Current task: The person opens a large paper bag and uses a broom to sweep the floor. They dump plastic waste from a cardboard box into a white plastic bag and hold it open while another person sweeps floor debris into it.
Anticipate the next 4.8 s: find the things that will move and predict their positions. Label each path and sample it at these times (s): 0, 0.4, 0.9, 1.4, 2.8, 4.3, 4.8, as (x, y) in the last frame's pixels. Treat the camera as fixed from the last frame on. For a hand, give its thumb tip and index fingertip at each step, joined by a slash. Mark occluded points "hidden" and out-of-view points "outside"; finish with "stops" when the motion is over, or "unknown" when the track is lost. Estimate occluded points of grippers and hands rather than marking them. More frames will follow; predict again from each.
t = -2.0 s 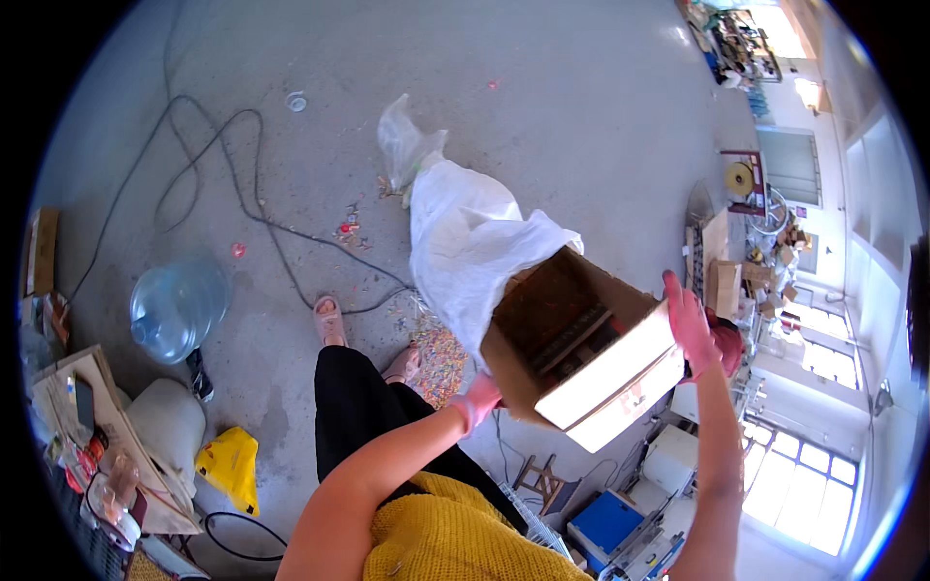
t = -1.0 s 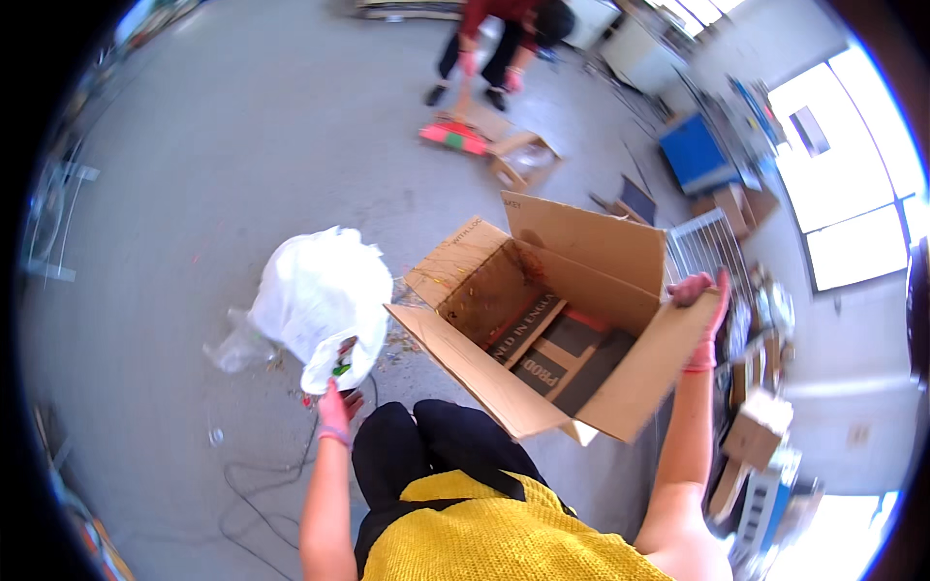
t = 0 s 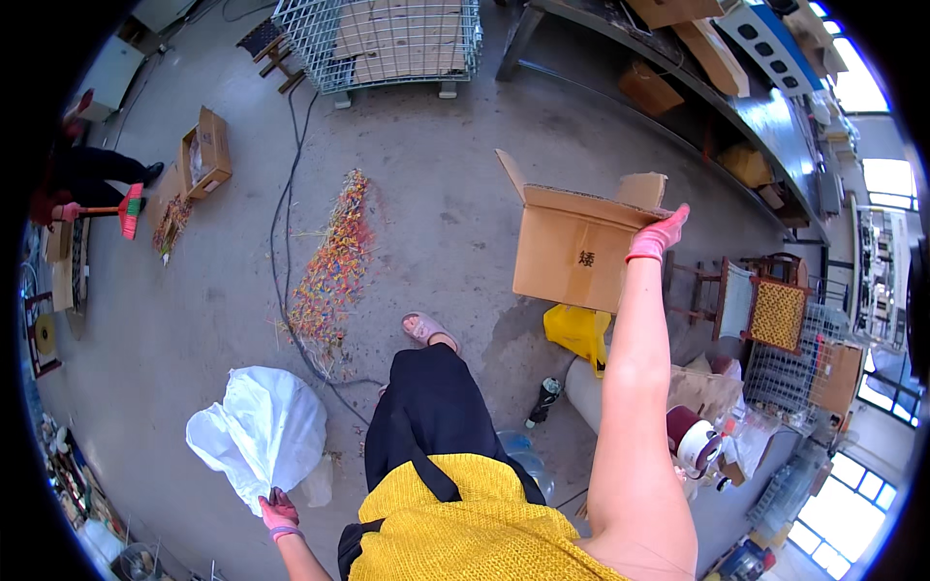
large open cardboard box: (584, 247) (544, 257) (527, 345) stops
white woven plastic sack: (262, 433) (268, 428) (246, 462) (198, 508) (118, 497) (52, 378) (71, 394)
left hand: (255, 495)/(269, 489) (255, 487)/(271, 481) (262, 514)/(273, 511) (222, 560)/(235, 556) unknown
right hand: (688, 204)/(672, 207) (633, 277)/(617, 284) (555, 332)/(548, 346) (369, 330)/(380, 316) (98, 297)/(107, 285) (186, 510)/(195, 511) (223, 568)/(229, 566)

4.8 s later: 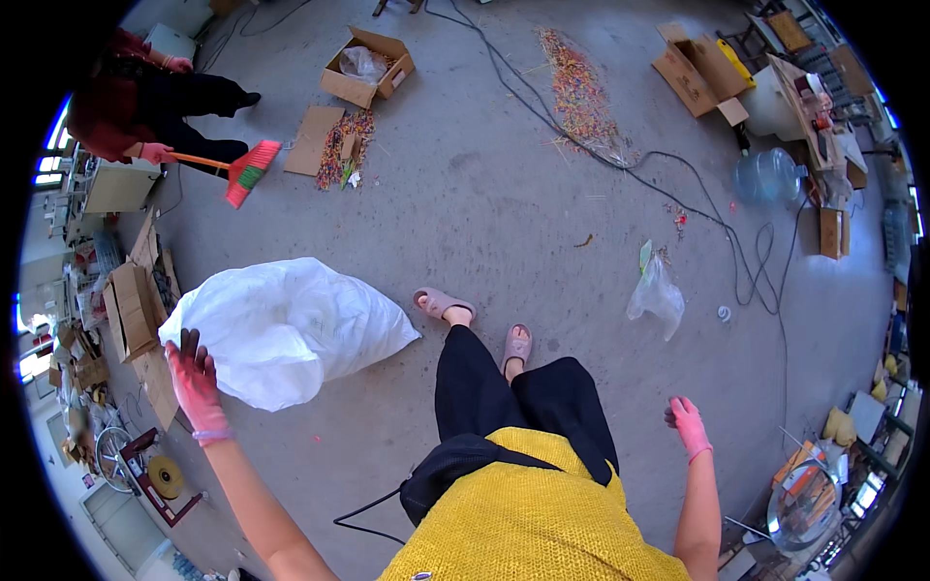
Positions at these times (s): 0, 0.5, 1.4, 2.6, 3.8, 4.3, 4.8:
white woven plastic sack: (288, 327) (294, 322) (340, 309) stops
left hand: (167, 343)/(186, 330) (187, 359)/(199, 340) (336, 502)/(337, 497) (395, 536)/(375, 526) (450, 481)/(446, 474) (413, 437)/(401, 424) (421, 422)/(408, 405)
right hand: (673, 400)/(669, 402) (682, 404)/(676, 406) (652, 409)/(662, 394) (664, 492)/(684, 476) (659, 509)/(660, 508) (690, 467)/(685, 468) (703, 430)/(702, 423)

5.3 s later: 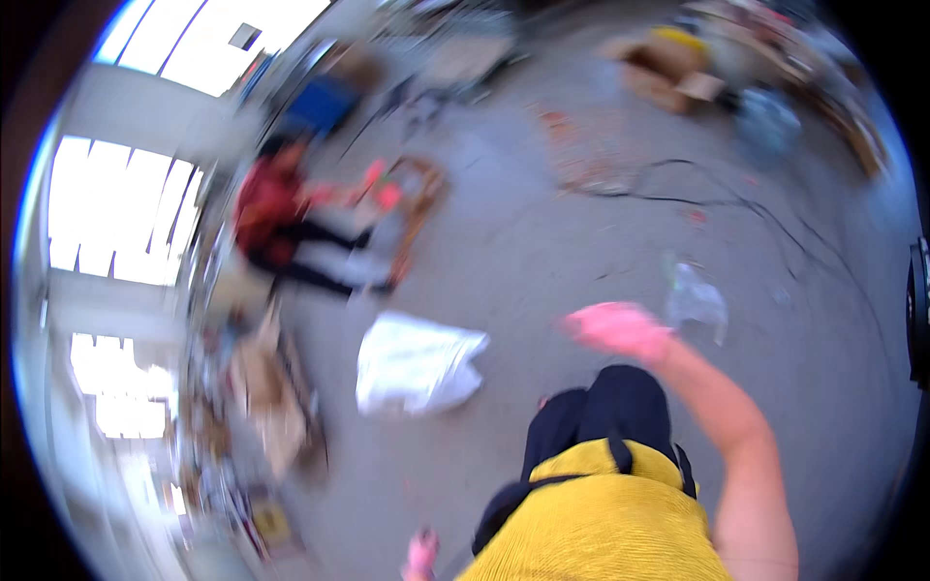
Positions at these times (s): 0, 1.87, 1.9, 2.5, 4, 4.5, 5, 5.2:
left hand: (436, 530)/(432, 526) (413, 492)/(414, 487) (427, 503)/(427, 500) (430, 531)/(429, 529) (608, 528)/(623, 528) (602, 535)/(606, 535) (615, 538)/(620, 538) (606, 545)/(610, 546)
right hand: (577, 333)/(566, 327) (537, 366)/(534, 376) (566, 360)/(563, 369) (640, 330)/(645, 333) (633, 311)/(643, 305) (614, 329)/(623, 324) (610, 328)/(619, 323) (597, 337)/(605, 335)

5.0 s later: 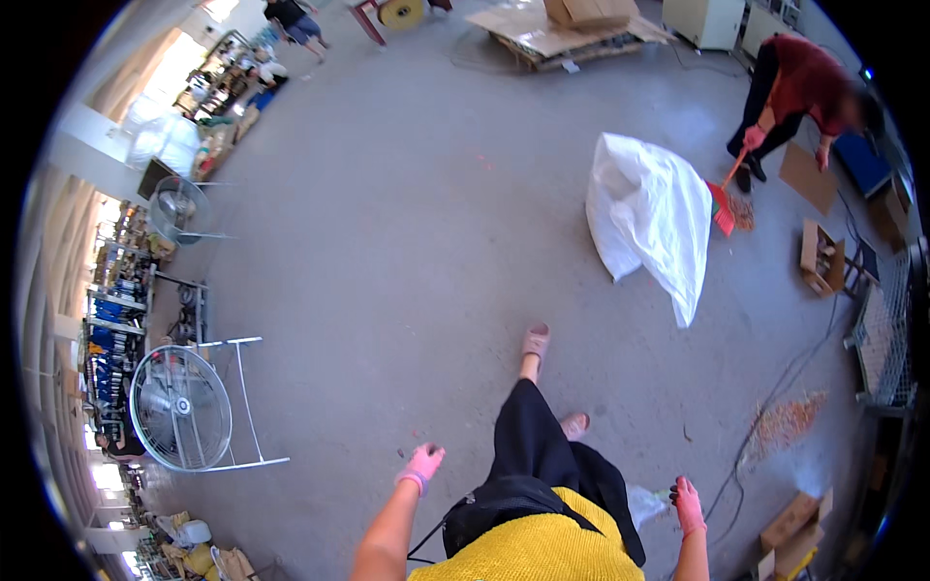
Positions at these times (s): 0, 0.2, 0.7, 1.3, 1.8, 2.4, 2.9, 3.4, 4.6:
left hand: (443, 448)/(437, 447) (435, 438)/(428, 435) (429, 437)/(402, 418) (430, 432)/(402, 410) (436, 435)/(409, 414) (438, 434)/(408, 413) (439, 431)/(411, 407) (448, 381)/(426, 355) (523, 221)/(525, 196)
right hand: (678, 479)/(673, 481) (678, 467)/(669, 469) (655, 495)/(649, 498) (649, 487)/(644, 487) (648, 484)/(642, 485) (653, 483)/(647, 484) (659, 469)/(655, 471) (664, 463)/(661, 466) (649, 416)/(638, 419)

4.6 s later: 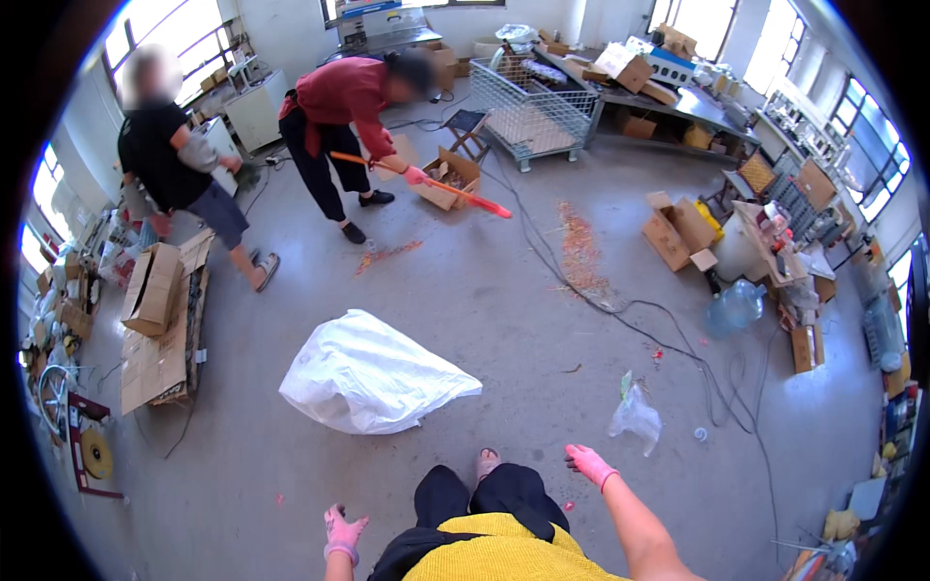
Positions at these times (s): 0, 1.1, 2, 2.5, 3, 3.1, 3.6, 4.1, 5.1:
white woven plastic sack: (371, 376) (381, 346) (353, 355) (388, 309) (371, 364) (357, 365) (367, 350) (368, 340) (374, 340)
left hand: (366, 522)/(339, 508) (351, 358)/(352, 356) (257, 310)/(272, 311) (312, 290)/(309, 278) (302, 281)/(306, 291) (290, 291)/(280, 288) (337, 290)/(332, 280) (295, 286)/(302, 292) (280, 316)/(279, 317)
right hand: (565, 446)/(564, 451) (397, 284)/(393, 286) (416, 361)/(407, 358) (459, 295)/(477, 281) (374, 309)/(373, 311) (369, 298)/(370, 305) (363, 266)/(362, 279) (436, 326)/(441, 327) (414, 338)/(402, 331)

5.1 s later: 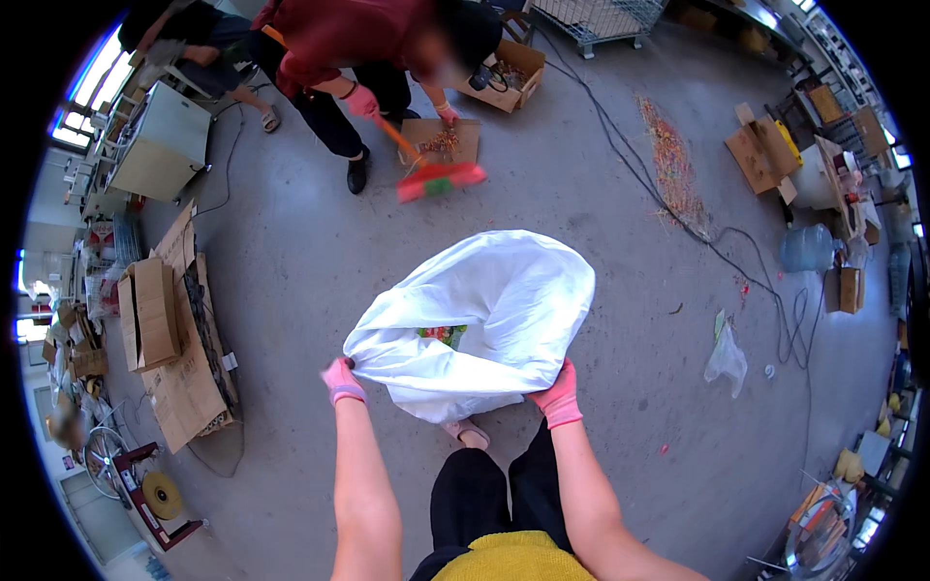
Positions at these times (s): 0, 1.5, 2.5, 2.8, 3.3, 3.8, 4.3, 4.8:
white woven plastic sack: (472, 327) (462, 339) (426, 362) (435, 356) (440, 357) (395, 343) (456, 306) (450, 337)
left hand: (342, 349)/(339, 347) (456, 391)/(420, 393) (332, 404)/(338, 393) (330, 381)/(328, 368) (300, 303)/(324, 309) (164, 272)/(186, 233) (271, 222)/(300, 217) (336, 347)/(344, 341)
right hand: (560, 353)/(539, 341) (492, 351)/(489, 354) (533, 363)/(524, 358) (517, 357)/(506, 355) (502, 328)/(487, 323) (497, 345)/(472, 316) (602, 271)/(573, 255) (565, 329)/(549, 323)

